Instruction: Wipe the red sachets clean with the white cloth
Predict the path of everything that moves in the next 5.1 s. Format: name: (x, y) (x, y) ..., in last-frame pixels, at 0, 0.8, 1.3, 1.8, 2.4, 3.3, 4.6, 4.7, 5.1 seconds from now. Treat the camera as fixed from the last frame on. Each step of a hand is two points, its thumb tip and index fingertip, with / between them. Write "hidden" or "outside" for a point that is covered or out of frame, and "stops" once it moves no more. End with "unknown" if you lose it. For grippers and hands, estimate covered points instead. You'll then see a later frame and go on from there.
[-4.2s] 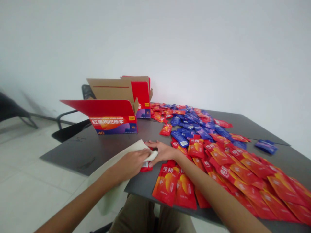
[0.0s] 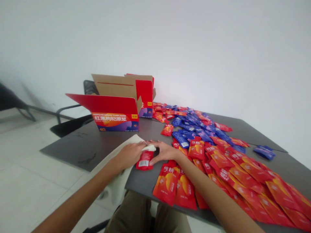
white cloth: (118, 164) (117, 165) (116, 168) (116, 168) (116, 166) (117, 168) (110, 170) stops
red sachet: (145, 159) (145, 159) (146, 164) (148, 166) (146, 163) (149, 166) (147, 148) (146, 146) (153, 153)
left hand: (142, 154)/(149, 149) (139, 154)/(147, 148) (142, 160)/(151, 153) (141, 161)/(152, 154) (141, 157)/(150, 151) (143, 161)/(153, 153) (124, 148)/(127, 146) stops
right hand: (150, 167)/(144, 145) (150, 167)/(143, 145) (151, 168)/(144, 144) (151, 169)/(144, 144) (150, 168)/(144, 144) (151, 169)/(143, 144) (138, 162)/(139, 149) (142, 157)/(142, 148) (156, 155)/(154, 146)

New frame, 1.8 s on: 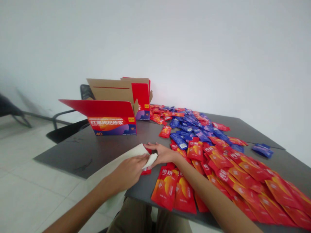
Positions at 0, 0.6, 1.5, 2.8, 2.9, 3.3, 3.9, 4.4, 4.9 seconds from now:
white cloth: (114, 172) (114, 170) (115, 171) (107, 174) (107, 174) (107, 174) (107, 174) (107, 174) (114, 171)
red sachet: (146, 168) (144, 165) (147, 169) (146, 150) (145, 148) (151, 155) (146, 153) (143, 155) (142, 148)
left hand: (140, 164)/(150, 156) (139, 160)/(148, 154) (141, 164)/(151, 156) (122, 151)/(125, 149) (122, 151)/(125, 149) (121, 152)/(125, 149) (121, 152)/(125, 149) (121, 151)/(125, 149) (139, 160)/(148, 152)
right hand: (149, 171)/(142, 146) (149, 170)/(142, 146) (149, 172)/(141, 147) (136, 165)/(137, 152) (141, 159)/(140, 150) (155, 157)/(153, 148) (149, 154)/(153, 148) (149, 154)/(152, 146) (138, 166)/(139, 153)

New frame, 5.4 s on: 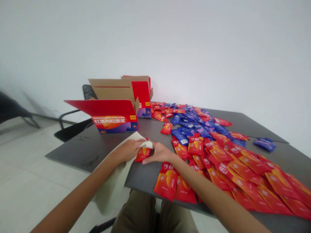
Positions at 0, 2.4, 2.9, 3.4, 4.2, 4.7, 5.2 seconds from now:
white cloth: (118, 166) (103, 170) (103, 167) (103, 167) (101, 166) (100, 165) (101, 158)
red sachet: (144, 153) (141, 143) (152, 141) hidden hidden hidden hidden
left hand: (140, 149)/(148, 143) (117, 151)/(124, 145) (117, 151)/(123, 144) (117, 151)/(122, 144) (118, 151)/(121, 144) (118, 151)/(122, 144) (116, 155)/(119, 146)
right hand: (143, 164)/(142, 147) (133, 159)/(139, 145) (156, 150)/(154, 144) unknown

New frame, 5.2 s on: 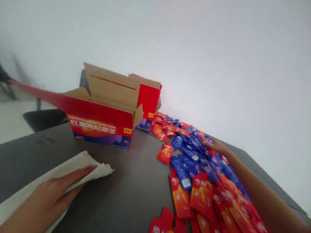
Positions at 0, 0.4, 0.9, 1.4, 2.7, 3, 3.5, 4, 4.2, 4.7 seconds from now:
white cloth: (54, 184) (52, 185) (43, 203) (45, 211) (67, 210) (66, 208) (65, 213) (70, 209) (59, 217) (59, 216)
red sachet: hidden (201, 136) (216, 136) (131, 178) (126, 196) (123, 195) (121, 198) (122, 200) (124, 192) (123, 202)
left hand: (81, 183)/(93, 166) (80, 185)/(91, 166) (85, 182)/(96, 166) (82, 182)/(99, 168) (116, 185)/(134, 175) (114, 192)/(133, 183) (113, 196)/(133, 185) (117, 193)/(136, 186) (119, 181)/(135, 177) (117, 187)/(135, 179)
right hand: (204, 144)/(207, 139) (202, 141)/(202, 142) (222, 141)/(219, 137) (140, 193)/(134, 175) (120, 211)/(126, 167) (120, 210)/(130, 163) (120, 211)/(129, 164) (120, 212)/(127, 165) (120, 210)/(128, 165) (120, 212)/(124, 171)

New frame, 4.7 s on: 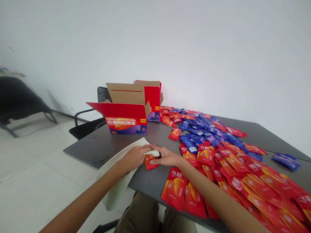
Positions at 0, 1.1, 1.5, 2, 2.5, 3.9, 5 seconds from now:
right hand: (150, 164)/(147, 145) (152, 168)/(146, 147) (151, 167)/(147, 146) (151, 169)/(144, 146) stops

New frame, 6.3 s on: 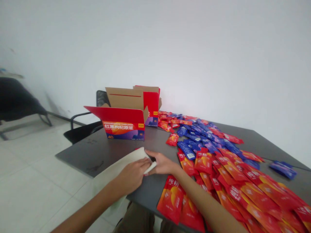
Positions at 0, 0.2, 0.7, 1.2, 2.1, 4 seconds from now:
left hand: (140, 167)/(151, 160) (138, 161)/(147, 155) (139, 164)/(149, 158) (140, 167)/(151, 161) (136, 162)/(146, 155) (133, 158)/(141, 151)

